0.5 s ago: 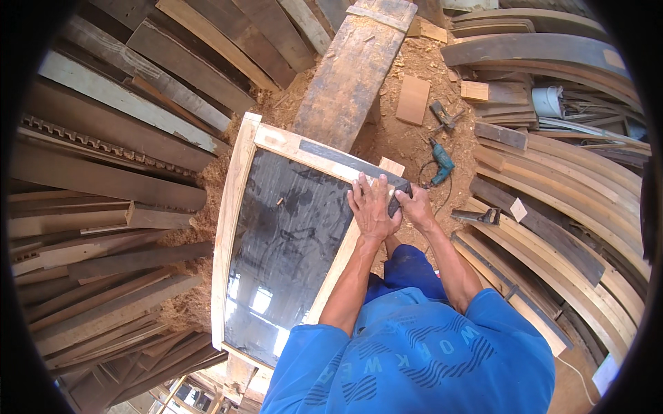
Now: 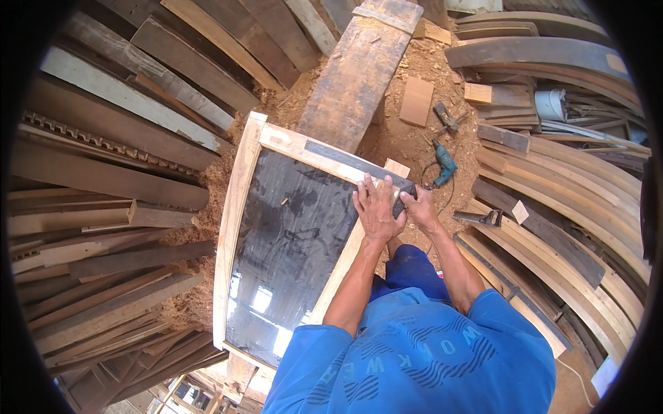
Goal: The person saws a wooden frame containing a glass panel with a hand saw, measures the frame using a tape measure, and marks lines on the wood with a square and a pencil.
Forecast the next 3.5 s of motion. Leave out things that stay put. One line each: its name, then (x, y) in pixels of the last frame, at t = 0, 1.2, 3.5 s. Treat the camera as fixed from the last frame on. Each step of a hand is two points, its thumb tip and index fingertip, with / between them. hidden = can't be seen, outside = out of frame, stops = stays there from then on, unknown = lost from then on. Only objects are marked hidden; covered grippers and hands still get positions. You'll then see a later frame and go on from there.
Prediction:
metal try square with black handle: (372, 170) (384, 138) (280, 362)
left hand: (402, 211)/(388, 176) (368, 236)/(347, 222) (300, 364)/(298, 359)
right hand: (402, 194)/(398, 192) (413, 165)/(408, 161) (268, 361)/(264, 361)

